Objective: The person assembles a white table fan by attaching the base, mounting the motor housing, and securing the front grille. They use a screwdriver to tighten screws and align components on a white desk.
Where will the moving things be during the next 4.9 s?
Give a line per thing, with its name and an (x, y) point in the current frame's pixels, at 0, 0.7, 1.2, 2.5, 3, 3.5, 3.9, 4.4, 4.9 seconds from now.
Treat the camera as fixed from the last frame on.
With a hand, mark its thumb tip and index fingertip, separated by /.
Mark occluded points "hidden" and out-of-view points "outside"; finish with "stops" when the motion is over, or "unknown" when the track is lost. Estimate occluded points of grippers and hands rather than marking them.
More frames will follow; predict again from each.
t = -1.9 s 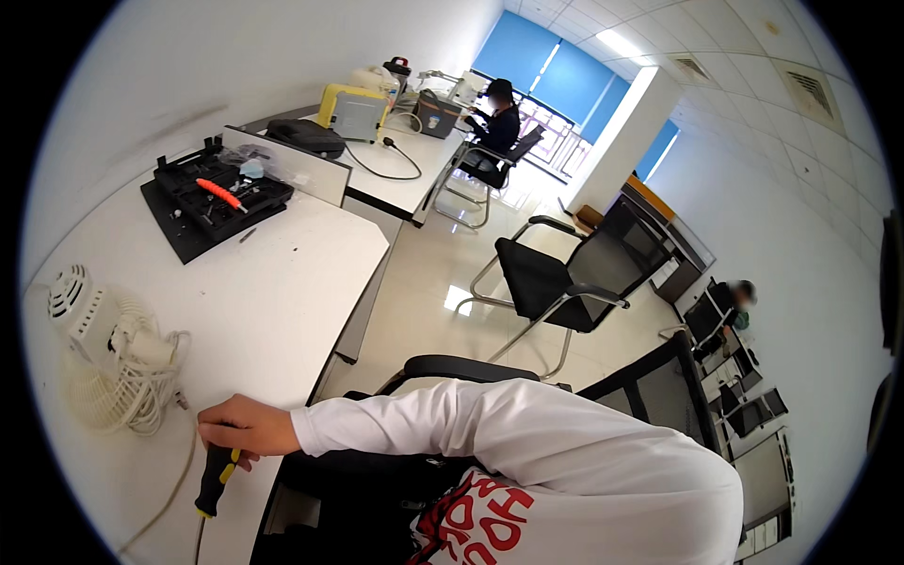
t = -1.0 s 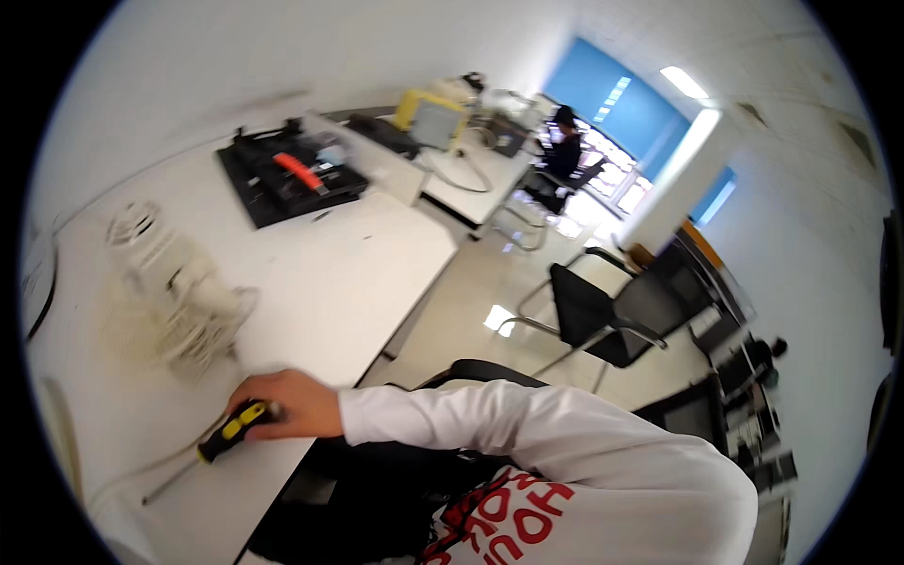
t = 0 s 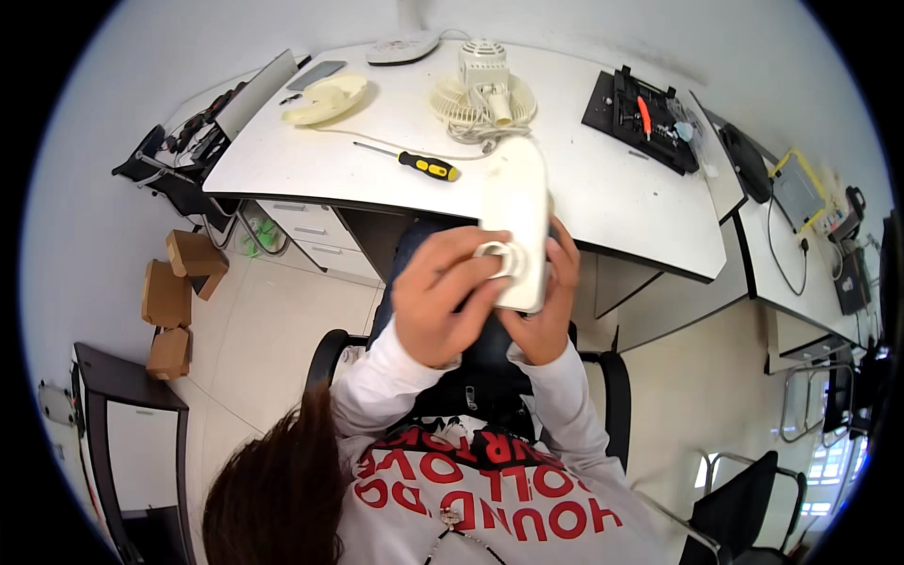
cream fan clamp with black pivot: (514, 226) (617, 236) (643, 242) (622, 170) (576, 125) (577, 123) (588, 127) (586, 116) (578, 115)
left hand: (496, 280)/(496, 258) (562, 268)/(549, 211) (503, 133)/(508, 109) (488, 114)/(510, 89) (500, 119)/(522, 89) (533, 119)/(540, 101) (549, 117)/(552, 102) stops
right hand: (490, 287)/(548, 238) (563, 279)/(639, 247) (632, 282)/(668, 253) (605, 215)/(654, 202) (562, 181)/(575, 133) (572, 175)/(561, 129) (579, 176)/(571, 132) (575, 156)/(570, 123) (574, 160)/(572, 120)

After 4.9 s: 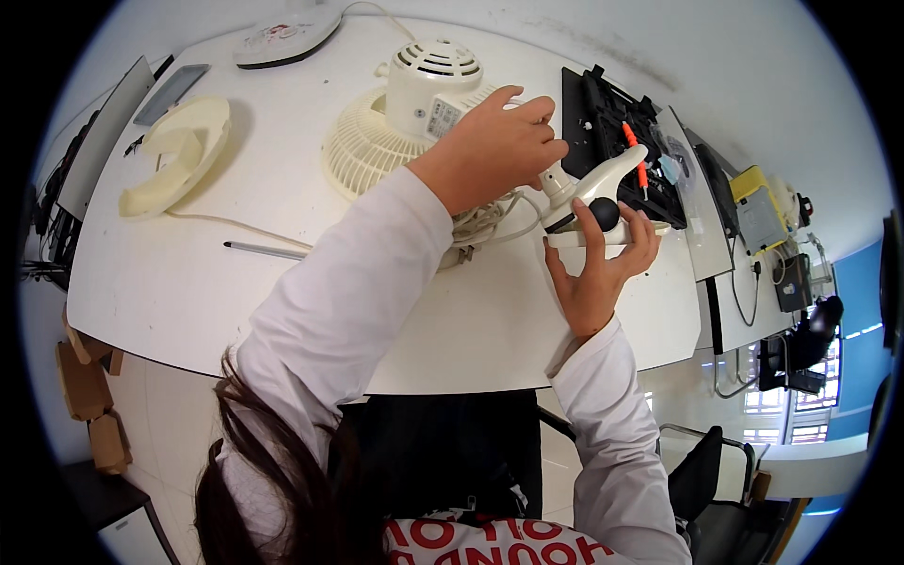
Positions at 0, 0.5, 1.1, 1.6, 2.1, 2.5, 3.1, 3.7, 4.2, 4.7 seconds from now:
cream fan clamp with black pivot: (595, 208) (593, 203) (585, 203) (579, 202) (580, 206) (572, 216) stops
cream fan head with motor and cord: (410, 117) (409, 116) (417, 126) (418, 135) stops
cream U-shaped fan base: (181, 155) (181, 155) (181, 155) (181, 155) (192, 155) (222, 166) (170, 182) (168, 177) (167, 181) (167, 185)
left hand: (533, 181)/(543, 156) (533, 182)/(544, 158) (539, 172)/(549, 156) (272, 240)/(268, 193) (182, 226)/(174, 215) (195, 241)/(184, 234) (159, 242)/(144, 216) (157, 244)/(151, 227) (156, 247)/(148, 228) (152, 251)/(138, 225)
right hand: (560, 247)/(577, 205) (558, 243)/(571, 205) (562, 239)/(598, 192) (561, 243)/(594, 195) (565, 254)/(595, 208) (571, 255)/(601, 213) (549, 283)/(547, 275) (546, 281)/(544, 281) (640, 270)/(639, 265) (596, 131)/(596, 118)

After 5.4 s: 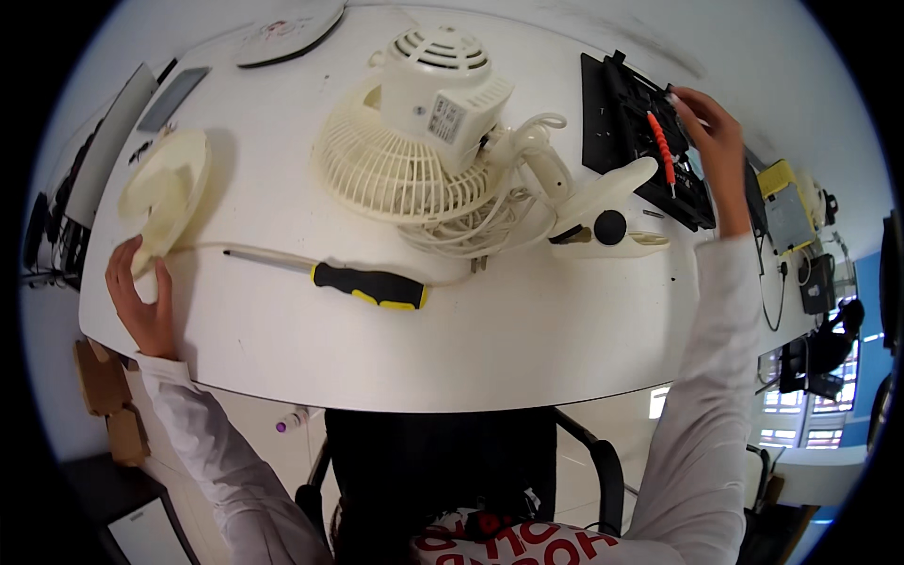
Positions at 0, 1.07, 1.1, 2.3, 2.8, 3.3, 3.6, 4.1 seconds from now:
small white-headed screw: (672, 97) (524, 190) (524, 190) (544, 188) (551, 186) (540, 187) stops
left hand: (153, 259)/(137, 239) (132, 265)/(123, 247) (132, 265)/(122, 247) (130, 267)/(124, 252) stops
right hand: (680, 103)/(675, 94) (592, 194)/(576, 171) (591, 193)/(577, 171) (597, 192)/(585, 162) stops

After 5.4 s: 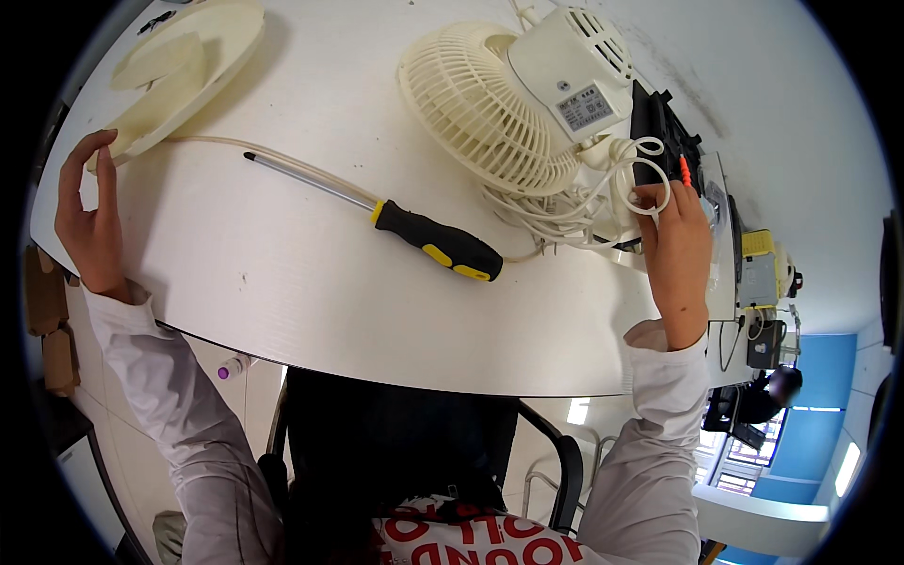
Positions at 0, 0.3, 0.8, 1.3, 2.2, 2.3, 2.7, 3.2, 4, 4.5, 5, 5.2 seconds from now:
cream fan clamp with black pivot: (626, 239) (626, 239) (626, 239) (626, 239) (626, 239) (630, 240) (638, 236) (654, 252) (653, 241) (741, 247) (638, 199) (646, 126)
cream fan head with motor and cord: (520, 96) (520, 96) (520, 96) (520, 96) (520, 96) (520, 96) (507, 88) (528, 82) (631, 16) hidden hidden hidden
cream U-shaped fan base: (182, 78) (182, 77) (183, 76) (182, 70) (182, 60) (178, 59) (160, 78) stops
right hand: (643, 211)/(646, 194) (640, 209)/(646, 196) (640, 206)/(648, 190) (648, 285)/(668, 198) (642, 287)/(681, 214) (641, 283)/(679, 213) (679, 275)/(701, 218) (705, 279)/(710, 237) (682, 290)/(707, 257) (639, 327)/(692, 227) (659, 162)/(590, 161) (671, 81)/(578, 85)

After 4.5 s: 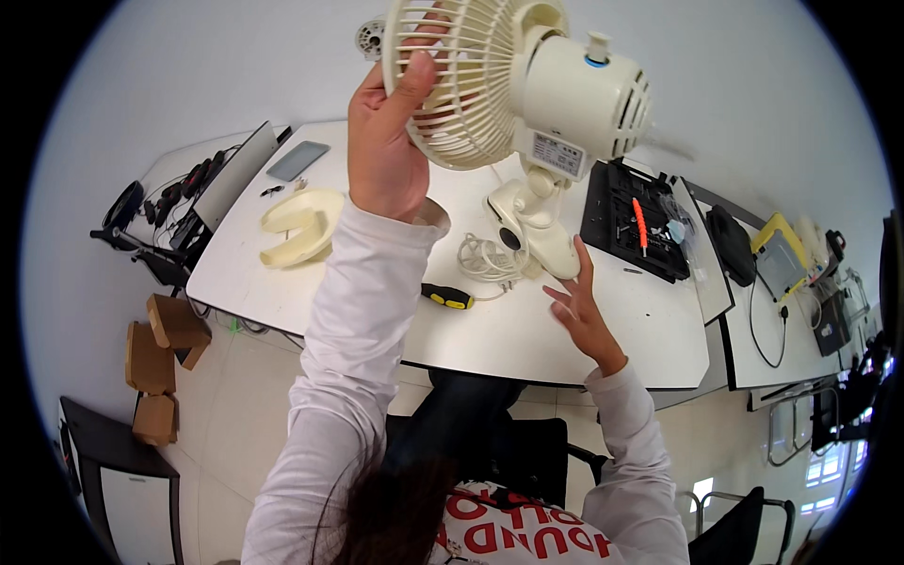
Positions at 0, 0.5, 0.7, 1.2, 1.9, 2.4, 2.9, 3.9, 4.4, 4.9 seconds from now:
cream fan clamp with black pivot: (528, 230) (475, 240) (452, 214) (443, 186) (430, 207) (428, 217) (428, 216) (462, 222) stops
cream fan head with motor and cord: (516, 85) (440, 90) (402, 80) (383, 89) (347, 138) (331, 153) (333, 155) (406, 146) stops
cream U-shaped fan base: (301, 227) (301, 227) (301, 227) (301, 227) (301, 227) (301, 227) (301, 227) (301, 227) (293, 216) (270, 226)
left hand: (415, 58)/(440, 34) (356, 91)/(373, 68) (326, 102)/(339, 74) (335, 124)/(338, 101) (319, 165)/(316, 144) (301, 173)/(303, 158) (301, 169)/(304, 154) (278, 206)/(272, 195) (326, 237)/(319, 230) (234, 246)/(249, 231)
right hand: (544, 307)/(574, 241) (538, 217)/(518, 235) (519, 172)/(484, 200) (465, 155)/(454, 169) (443, 195)/(453, 201) (446, 193)/(462, 200) (453, 193)/(474, 202) (466, 196)/(473, 200) stops

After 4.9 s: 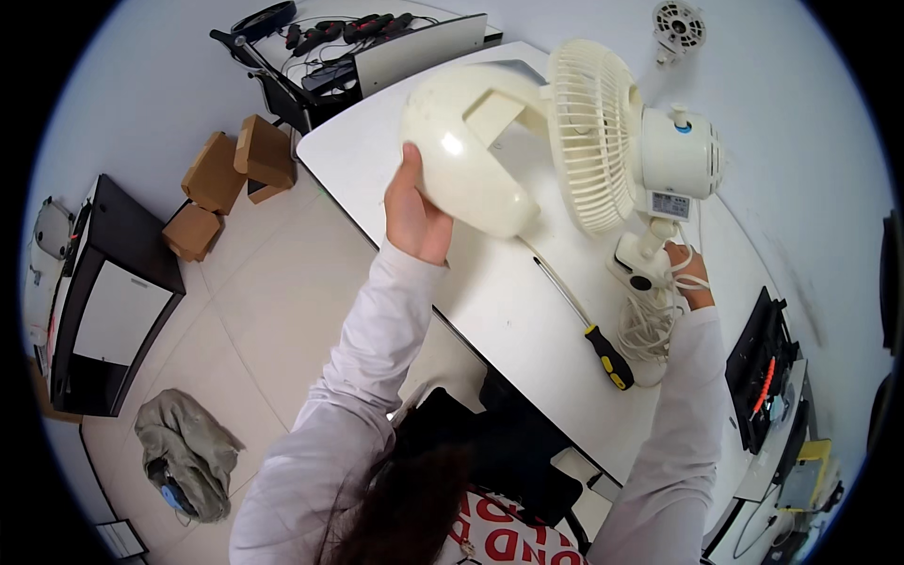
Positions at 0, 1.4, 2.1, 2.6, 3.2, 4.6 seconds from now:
cream fan head with motor and cord: (630, 141) (614, 139) (613, 141) (609, 146) (604, 157) (620, 161)
cream U-shaped fan base: (469, 148) (585, 269) (593, 271) (596, 273) stops
left hand: (405, 145)/(432, 133) (570, 276)/(575, 197) (566, 292)/(580, 211) (567, 294)/(578, 215) (568, 291)/(590, 216) (572, 291)/(591, 220)

